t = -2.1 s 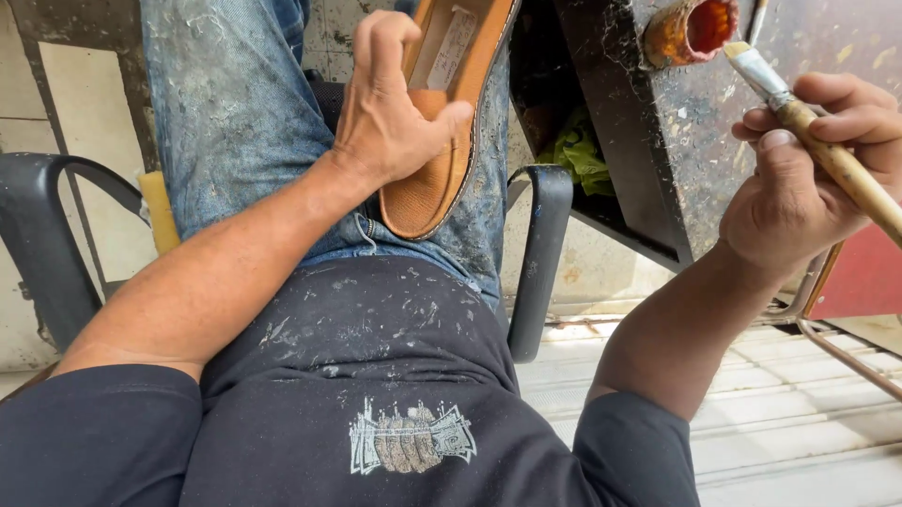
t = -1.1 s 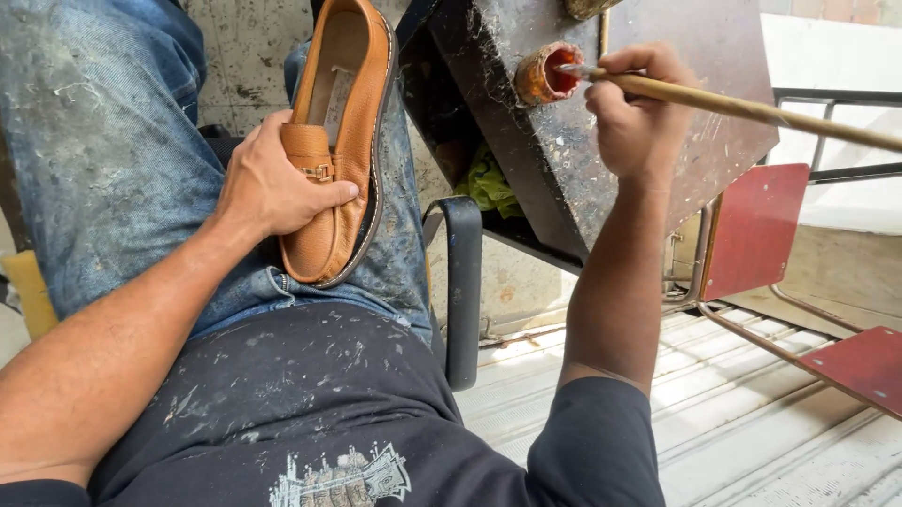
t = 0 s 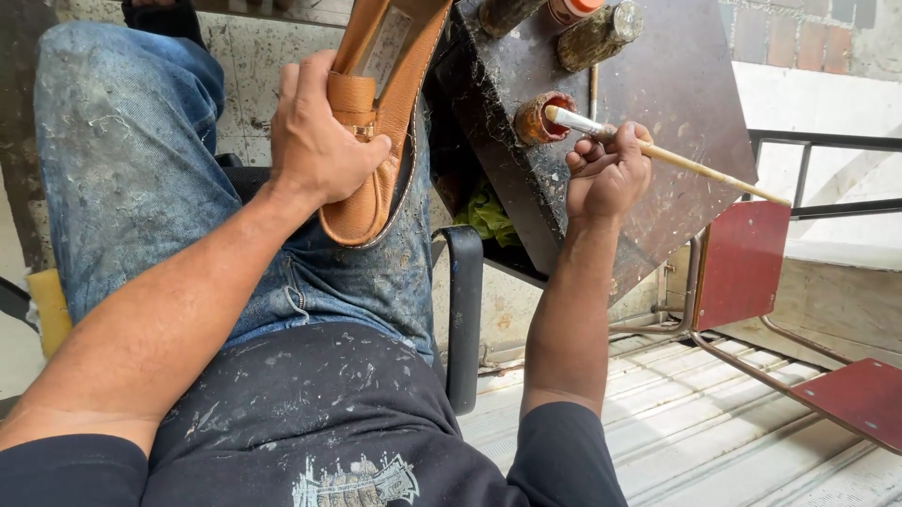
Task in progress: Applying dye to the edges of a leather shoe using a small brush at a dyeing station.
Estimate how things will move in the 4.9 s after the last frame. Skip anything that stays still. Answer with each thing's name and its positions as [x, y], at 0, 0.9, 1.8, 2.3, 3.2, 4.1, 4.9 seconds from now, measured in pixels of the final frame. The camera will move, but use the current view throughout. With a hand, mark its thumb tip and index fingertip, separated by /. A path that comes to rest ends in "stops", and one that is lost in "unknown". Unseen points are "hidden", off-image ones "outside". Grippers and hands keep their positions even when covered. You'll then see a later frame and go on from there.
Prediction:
long wooden-handled brush: [669, 158] [561, 240] [509, 231] [515, 229] [553, 234] [550, 232] [558, 144]
right hand: [626, 130]/[625, 132] [438, 163]/[447, 159] [427, 137]/[438, 138] [429, 136]/[439, 141] [421, 153]/[430, 164] [429, 145]/[438, 152] [422, 189]/[434, 188]

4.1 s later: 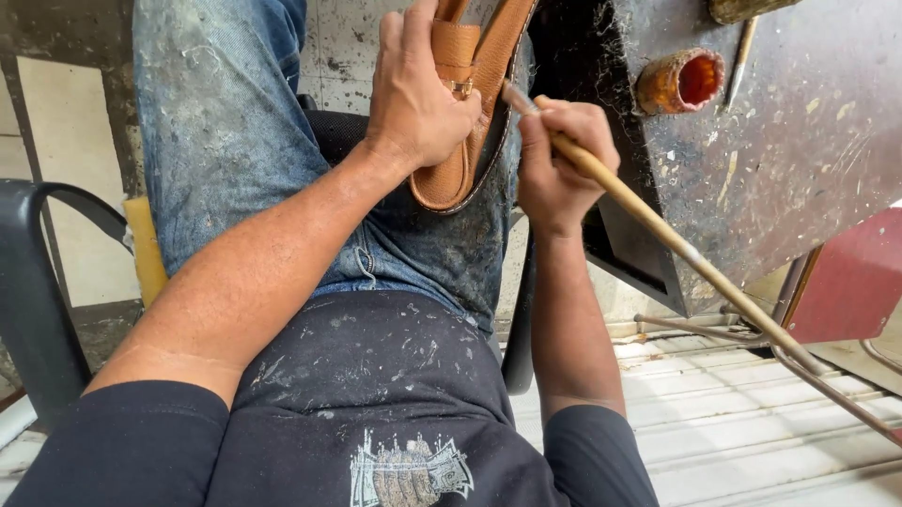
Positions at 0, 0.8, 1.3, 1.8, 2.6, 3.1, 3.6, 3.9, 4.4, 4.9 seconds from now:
long wooden-handled brush: [665, 232] [703, 126] outside outside [681, 216] [642, 212] [651, 206] [656, 213] [692, 183] [698, 155]
left hand: [475, 95]/[436, 0] [492, 93]/outside [469, 102]/outside [472, 98]/outside [463, 98]/outside [460, 96]/outside [460, 96]/outside [463, 99]/outside stops
right hand: [532, 111]/[542, 121] [516, 163]/[531, 164] [743, 75]/[763, 75] [774, 96]/[816, 83] [537, 127]/[562, 127] [529, 97]/[542, 99] [524, 99]/[538, 106] [528, 111]/[542, 121] [520, 117]/[531, 128] [521, 111]/[535, 119]

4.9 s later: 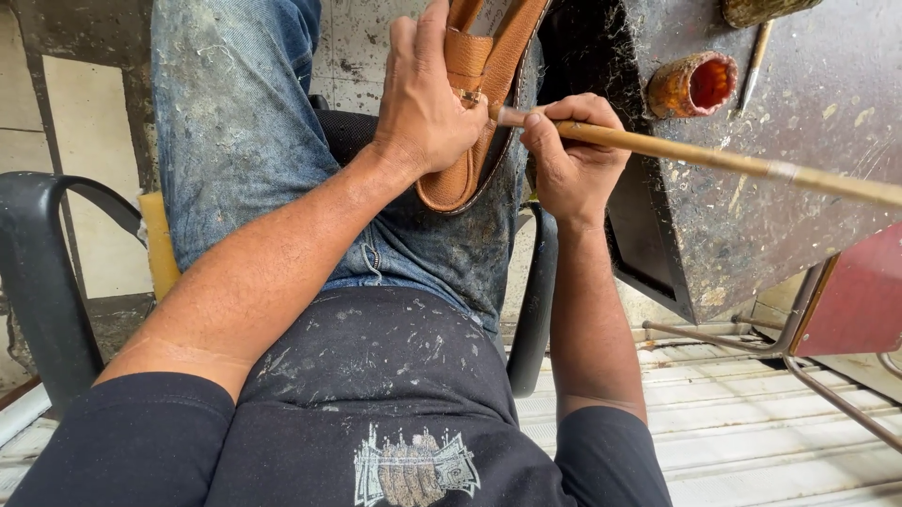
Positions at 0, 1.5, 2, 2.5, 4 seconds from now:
tan leather loafer: [486, 65] [481, 64] [479, 36] [492, 22] [486, 43]
long wooden-handled brush: [712, 158] [832, 253] outside [901, 168] [720, 179]
left hand: [480, 102]/outside [492, 110]/[425, 7] [472, 127]/[424, 36] [477, 91]/[451, 3] [470, 99]/[449, 9]
right hand: [533, 112]/[547, 120] [663, 153]/[682, 170] [737, 86]/[757, 67] [825, 106]/[812, 132] [520, 122]/[525, 125]

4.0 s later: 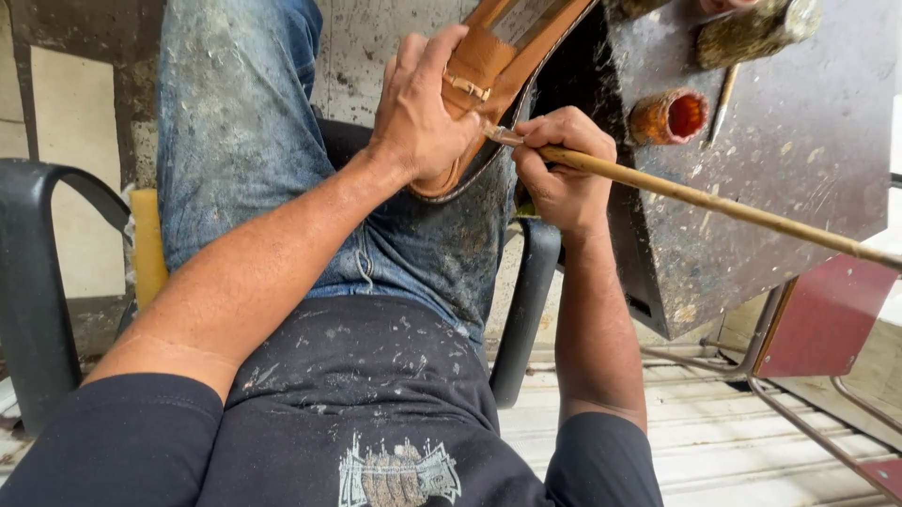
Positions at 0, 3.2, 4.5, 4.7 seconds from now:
tan leather loafer: [490, 68] [185, 87] [178, 82] [175, 91]
left hand: [473, 117]/[459, 36] [199, 141]/[108, 46] [199, 140]/[100, 44] [199, 145]/[127, 61]

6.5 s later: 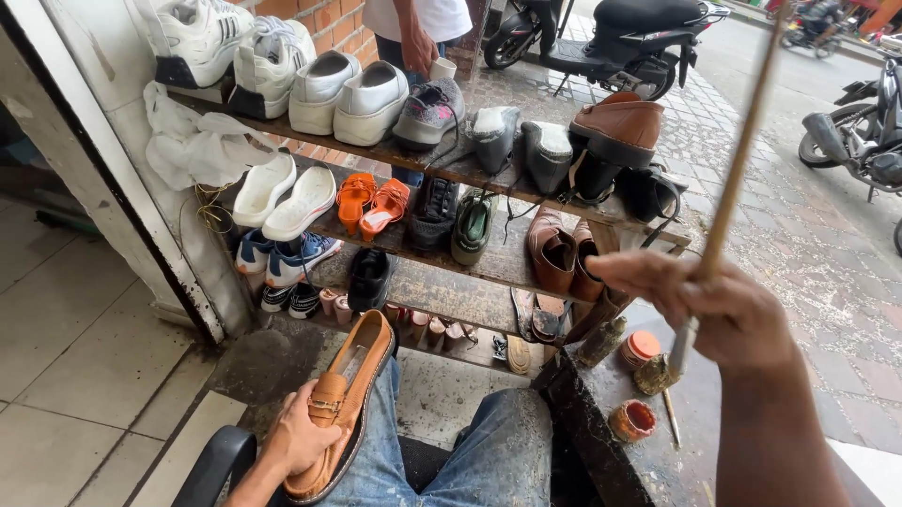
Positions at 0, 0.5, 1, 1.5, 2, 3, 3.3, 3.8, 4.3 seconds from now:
tan leather loafer: [341, 399] [343, 396] [342, 398] [341, 399] [339, 400] [322, 260] [329, 202] [352, 184] [356, 199]
long wooden-handled brush: [729, 197] [867, 420] [835, 123] [811, 113] [703, 239] [479, 200] [464, 176] [476, 183] [494, 207]
left hand: [340, 430]/[315, 379] [341, 427]/[315, 377] [339, 432]/[312, 378] [339, 430]/[311, 378] [335, 432]/[310, 378] [342, 305]/[294, 267] [348, 243]/[298, 199] [364, 238]/[321, 190] [364, 248]/[323, 199]
right hand: [679, 294]/[675, 330] [807, 451]/[799, 487] [829, 94]/[813, 114] [787, 113]/[773, 133] [577, 316]/[576, 310] [438, 309]/[459, 224] [436, 303]/[454, 210] [441, 303]/[459, 208] [452, 308]/[472, 225]

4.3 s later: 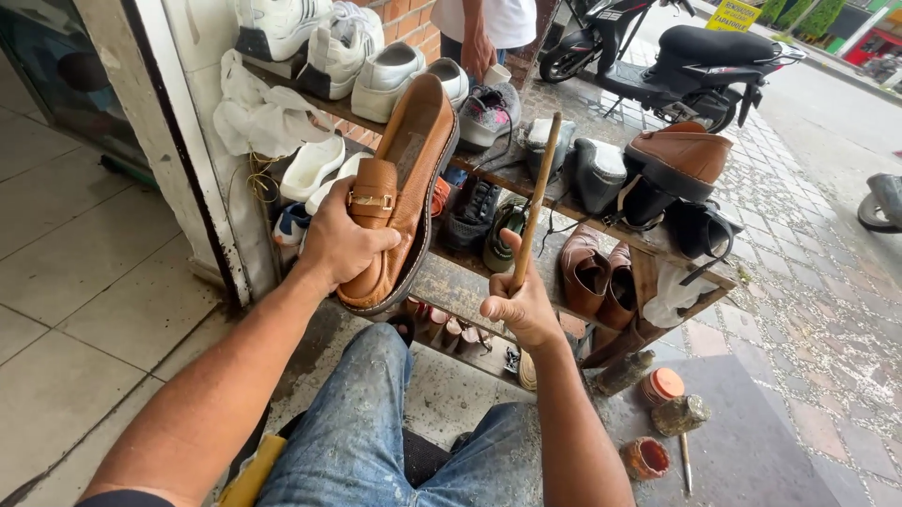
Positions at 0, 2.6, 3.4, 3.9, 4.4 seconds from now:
tan leather loafer: [399, 190] [390, 338] [383, 353] [377, 360] [394, 354]
long wooden-handled brush: [533, 218] hidden [531, 448] [550, 470] [572, 496]
left hand: [400, 239]/[367, 186] [386, 369]/[361, 316] [383, 384]/[355, 328] [375, 390]/[355, 337] [390, 387]/[368, 333]

